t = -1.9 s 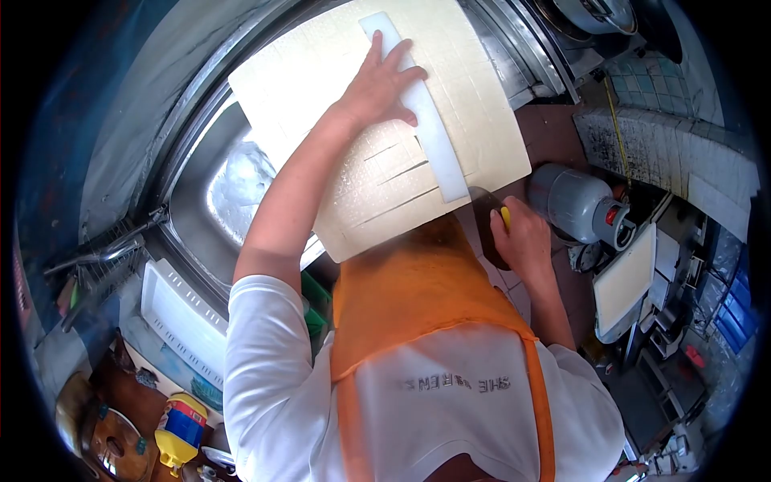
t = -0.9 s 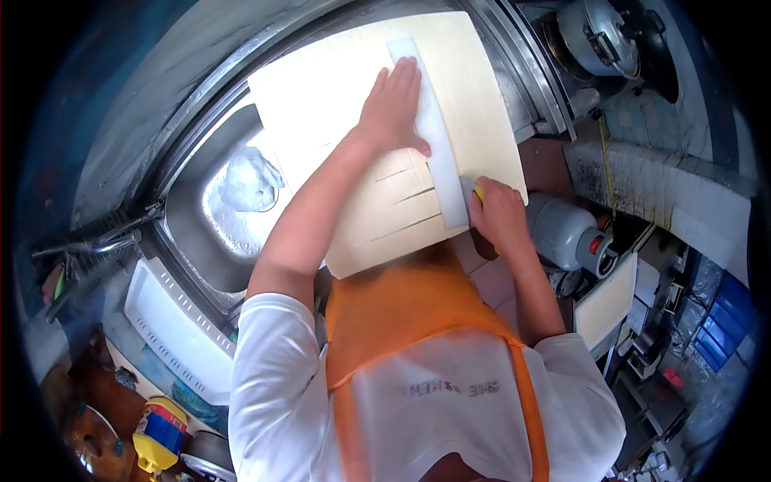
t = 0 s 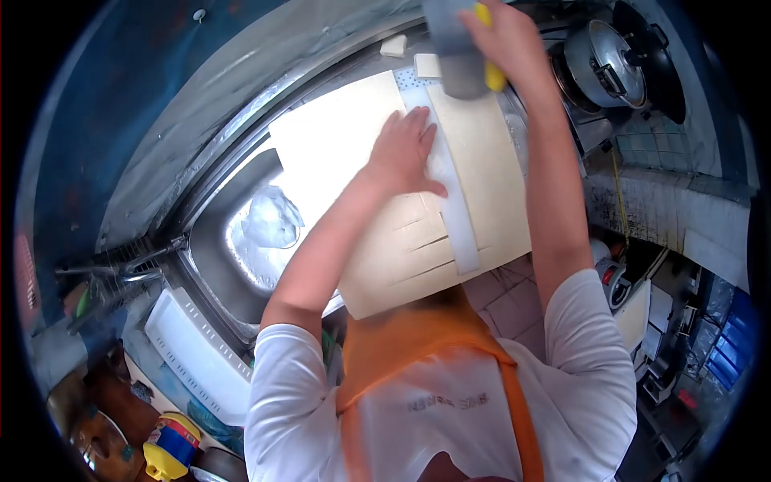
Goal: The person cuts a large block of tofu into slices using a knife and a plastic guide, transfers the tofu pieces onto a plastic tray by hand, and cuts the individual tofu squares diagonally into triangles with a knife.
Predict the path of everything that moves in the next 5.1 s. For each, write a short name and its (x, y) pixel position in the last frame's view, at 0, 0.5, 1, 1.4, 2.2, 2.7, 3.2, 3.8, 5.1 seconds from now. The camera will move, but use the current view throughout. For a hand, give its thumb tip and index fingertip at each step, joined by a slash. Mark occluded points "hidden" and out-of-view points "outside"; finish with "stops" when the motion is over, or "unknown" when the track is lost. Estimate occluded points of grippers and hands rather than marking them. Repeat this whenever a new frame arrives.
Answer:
steel scraper knife with yellow handle: (461, 46) (531, 265) (532, 299) (512, 297) (490, 291) (488, 292) (521, 285) (530, 291) (512, 282)
white plastic guide strip: (445, 178) (443, 177) (443, 177) (443, 177) (469, 163) (464, 164) (465, 169) (471, 175) hidden
left hand: (438, 183)/(431, 120) (382, 60)/(395, 53) (410, 59)/(424, 60) (429, 58)/(443, 54) (422, 72)/(432, 70) (413, 78)/(429, 77) (430, 93)/(435, 78) (460, 197)/(492, 155) unknown
right hand: (466, 15)/(481, 19) (545, 231)/(549, 243) (540, 267)/(544, 280) (513, 260)/(522, 266) (483, 254)/(505, 254) (478, 254)/(502, 252) (520, 261)/(529, 254) (541, 275)/(547, 275) (516, 269)/(523, 270)

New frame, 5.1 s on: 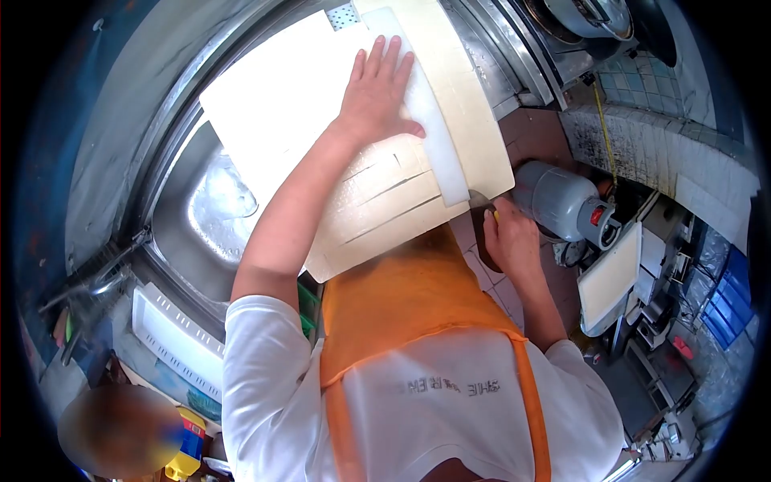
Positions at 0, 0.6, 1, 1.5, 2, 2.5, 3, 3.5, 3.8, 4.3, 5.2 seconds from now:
steel scraper knife with yellow handle: (485, 229) (454, 126) (436, 73) (412, 26) (483, 213) (485, 229) (484, 226) (528, 227) (542, 226) (527, 226) (516, 222)
white plastic guide strip: hidden (421, 100) (421, 100) (419, 100) (419, 97) (445, 88) (445, 89) (451, 99) stops
right hand: (489, 214)/(497, 214) (449, 96)/(454, 99) (428, 43)/(430, 43) outside (462, 167)/(489, 175) (468, 184)/(496, 186) (469, 180)/(495, 183) (521, 197)/(531, 194) (549, 205)/(554, 203) (535, 207)/(542, 209) (519, 208)/(526, 207)

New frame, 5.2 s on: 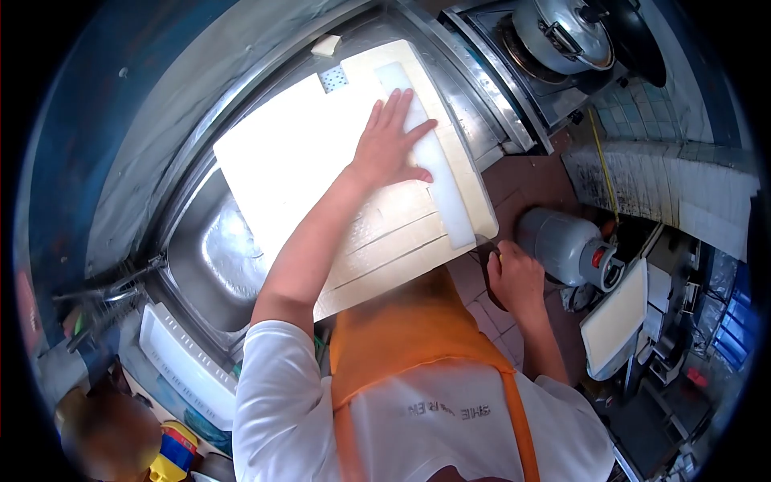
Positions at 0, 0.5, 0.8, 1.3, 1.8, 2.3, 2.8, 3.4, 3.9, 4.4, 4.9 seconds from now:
steel scraper knife with yellow handle: (492, 270) (489, 268) (487, 266) (489, 268) (474, 217) (433, 108) (429, 97) (414, 71) (507, 217) (453, 242) (501, 216)
white plastic guide strip: (431, 154) (432, 153) (432, 153) (431, 154) (429, 152) (432, 152) (428, 152) (430, 152) (429, 151) (422, 145) (417, 126)
small tofu square: (325, 46) (325, 46) (325, 46) (325, 46) (325, 46) (325, 46) (325, 46) (325, 46) (325, 42) (317, 60) (307, 87)
right hand: (495, 256)/(502, 255) (493, 254)/(500, 253) (492, 252)/(500, 251) (493, 253)/(502, 254) (471, 198)/(475, 198) (417, 75)/(425, 76) (415, 66)/(417, 66) (396, 37)/(405, 35) (532, 185)/(519, 187) (438, 209)/(468, 201) (472, 182)/(492, 160)

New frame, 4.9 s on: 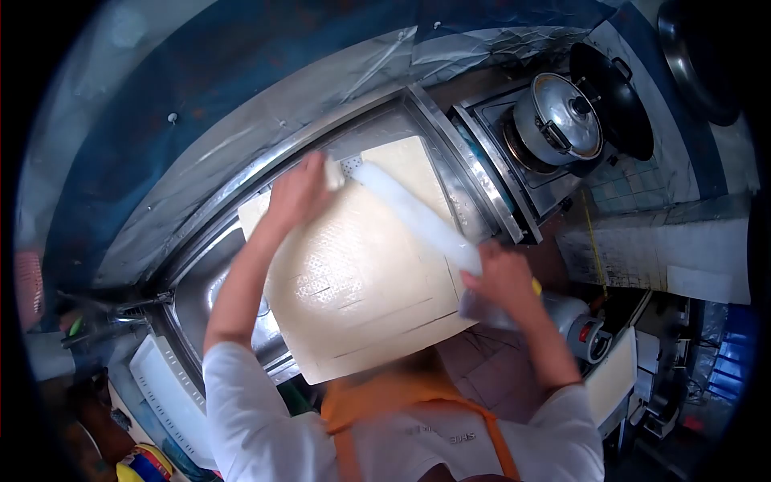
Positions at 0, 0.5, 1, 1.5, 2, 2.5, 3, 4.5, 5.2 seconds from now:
steel scraper knife with yellow handle: (488, 304) (459, 107) (447, 154) (525, 277) (504, 322) (490, 359) (520, 321) (496, 305) (350, 319)
white plastic guide strip: (422, 221) (366, 105) (371, 95) stops
white perforated plastic tray: (172, 401) (172, 401) (172, 401) (187, 419) (237, 364) (244, 358) (244, 345) stops
small tofu square: (331, 175) (324, 271) stops
batch of cut tofu squares: hidden hidden hidden hidden hidden hidden hidden (455, 272) (310, 276)
left hand: (325, 189)/(321, 161) (278, 338)/(259, 321) (285, 321)/(295, 307) (214, 419)/(214, 422) (315, 336)/(285, 319) (293, 313)/(283, 297) (409, 324)/(414, 303) (504, 295)/(520, 279) (353, 308)/(346, 277)
right hand: (465, 274)/(484, 255) (424, 96)/(421, 75) (419, 108)/(420, 112) (526, 238)/(499, 244) (511, 306)/(497, 305) (510, 366)/(504, 349) (527, 329)/(530, 320) (506, 306)/(505, 303) (348, 324)/(351, 304)

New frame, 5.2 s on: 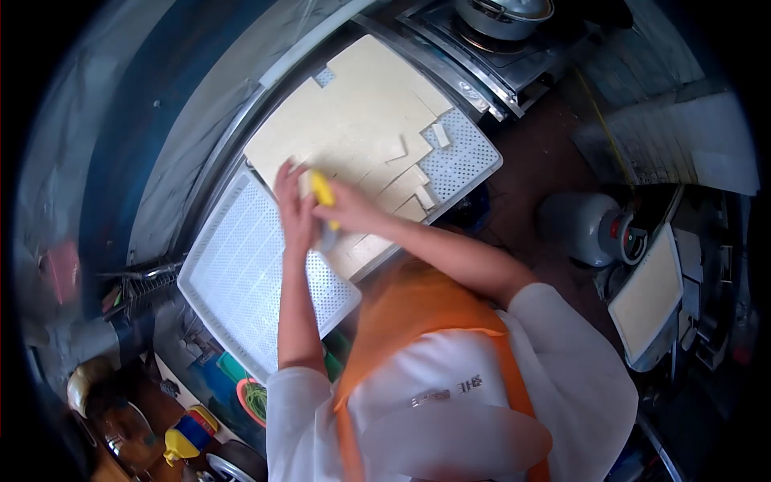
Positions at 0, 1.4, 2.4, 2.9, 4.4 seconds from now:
steel scraper knife with yellow handle: (317, 207) (388, 233) (404, 237) (380, 234) (425, 214)
batch of cut tofu squares: (306, 199) (271, 287) stops
batch of cut tofu squares: (400, 193) (375, 214) (260, 315) (260, 315) (249, 294)
batch of cut tofu squares: hidden (345, 242) (345, 242) (346, 239) (260, 319)
left hand: (313, 193)/(304, 169) (400, 223)/(390, 184) (312, 246)/(293, 229) (323, 238)/(300, 226) (239, 309)/(222, 304)
right hand: (312, 209)/(318, 195) (392, 229)/(392, 222) (419, 246)/(419, 241) (391, 244)/(391, 241) (435, 231)/(434, 227)

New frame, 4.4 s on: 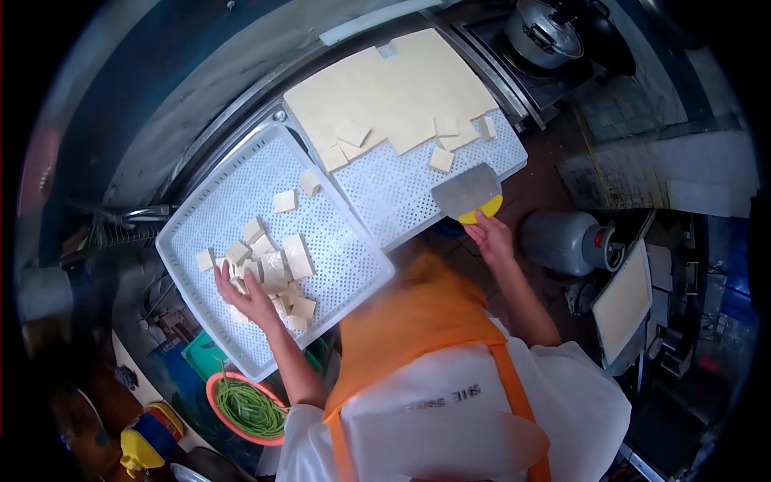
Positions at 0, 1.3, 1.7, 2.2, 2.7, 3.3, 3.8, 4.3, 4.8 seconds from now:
steel scraper knife with yellow handle: (467, 194) (311, 159) (342, 144) (483, 152) (472, 111) (379, 162) (513, 147) (477, 116) (460, 134)
batch of cut tofu squares: (428, 135) (313, 156) (229, 202) stops
batch of cut tofu squares: hidden (467, 93) (467, 93) (467, 93) (470, 93) (362, 168) (287, 220) stops
left hand: (248, 272)/(227, 262) (283, 285)/(271, 270) (285, 287)/(267, 272) (302, 228)/(297, 207) (313, 244)/(309, 224) (310, 209)/(308, 196) (270, 258)/(260, 255) (364, 148)/(354, 123) (371, 129)/(350, 107)
right hand: (478, 210)/(472, 208) (319, 170)/(318, 164) (364, 162)/(358, 161) (491, 166)/(486, 167) (475, 121)/(471, 119) (393, 183)/(400, 177) (531, 151)/(527, 148) (490, 113)/(487, 113) (474, 129)/(472, 130)

